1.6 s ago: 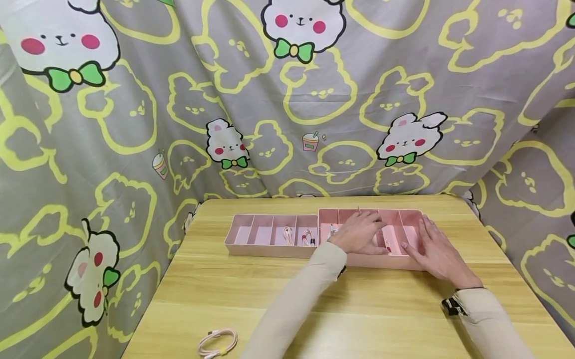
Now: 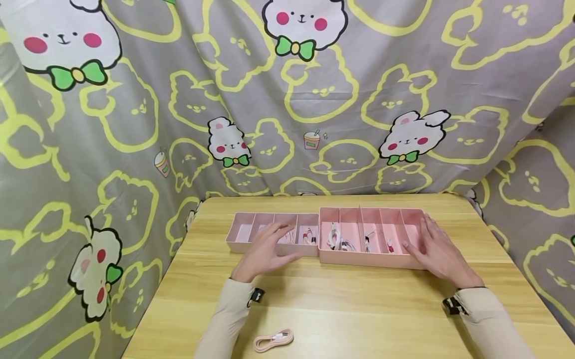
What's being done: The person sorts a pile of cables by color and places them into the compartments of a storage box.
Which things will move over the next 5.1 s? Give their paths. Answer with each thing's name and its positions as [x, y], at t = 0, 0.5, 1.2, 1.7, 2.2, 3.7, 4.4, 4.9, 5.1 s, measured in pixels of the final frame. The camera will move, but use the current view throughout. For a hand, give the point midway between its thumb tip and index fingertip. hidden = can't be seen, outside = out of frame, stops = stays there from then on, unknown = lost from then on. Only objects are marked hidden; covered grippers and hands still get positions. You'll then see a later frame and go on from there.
coiled pink cable with yellow tie: [218, 339] [218, 339] [218, 339] [218, 339] [221, 335] [226, 329] [225, 325] [226, 315] [225, 313]
left hand: [297, 243] [264, 259] [234, 291] [227, 321] [225, 341] [229, 337] [227, 334] [227, 324] [227, 320]

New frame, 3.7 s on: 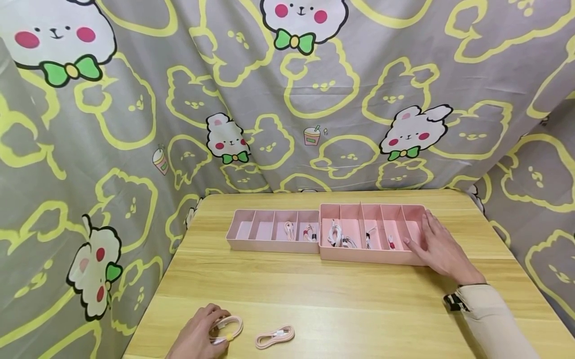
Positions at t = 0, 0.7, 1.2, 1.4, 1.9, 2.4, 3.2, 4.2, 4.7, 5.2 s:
coiled pink cable with yellow tie: [226, 329] [225, 325] [226, 316] [226, 313] [226, 301] [227, 291] [229, 277] [235, 258] [237, 246] [241, 234]
left hand: [230, 335] [228, 332] [227, 322] [228, 317] [226, 306] [228, 295] [230, 281] [237, 260] [239, 250] [242, 240]

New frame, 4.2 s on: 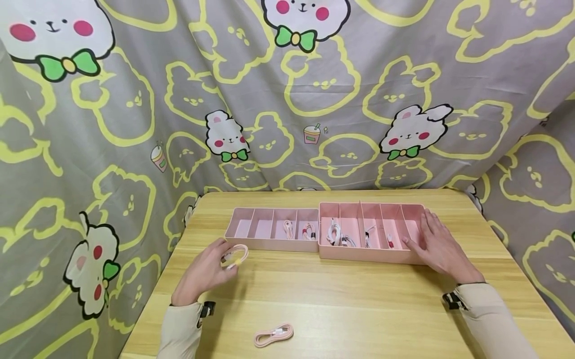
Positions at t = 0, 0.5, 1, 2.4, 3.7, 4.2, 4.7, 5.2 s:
coiled pink cable with yellow tie: [234, 256] [237, 244] [241, 233] [251, 221] [259, 217] [260, 218] [262, 219] [264, 229]
left hand: [236, 258] [238, 248] [241, 239] [253, 224] [259, 223] stops

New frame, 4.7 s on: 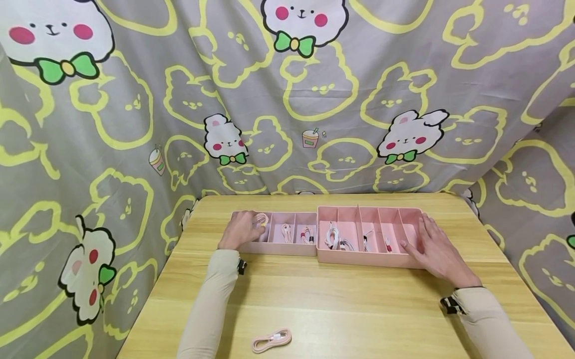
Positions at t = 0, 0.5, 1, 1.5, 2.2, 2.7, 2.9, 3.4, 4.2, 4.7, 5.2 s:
left hand: [259, 227] [258, 223] [254, 230] [252, 232] [258, 254] [264, 275] [263, 285] [271, 311] [269, 336] [282, 350] [292, 345]

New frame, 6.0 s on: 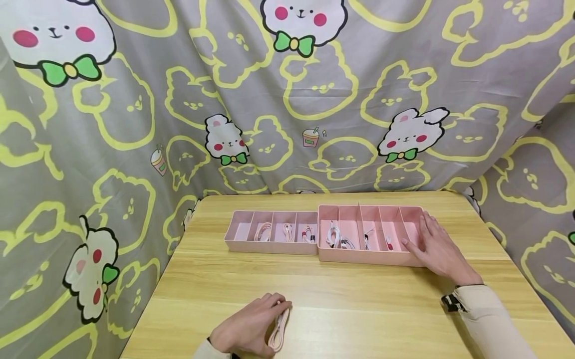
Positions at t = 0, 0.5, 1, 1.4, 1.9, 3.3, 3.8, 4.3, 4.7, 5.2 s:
folded pink cable with white tie: [279, 328] [278, 318] [275, 309] [272, 299] [266, 289] [251, 261] [247, 253] [243, 246] [241, 242] [239, 238]
left hand: [285, 331] [281, 320] [278, 309] [275, 299] [270, 289] [252, 259] [248, 252] [243, 244] [240, 240] [238, 236]

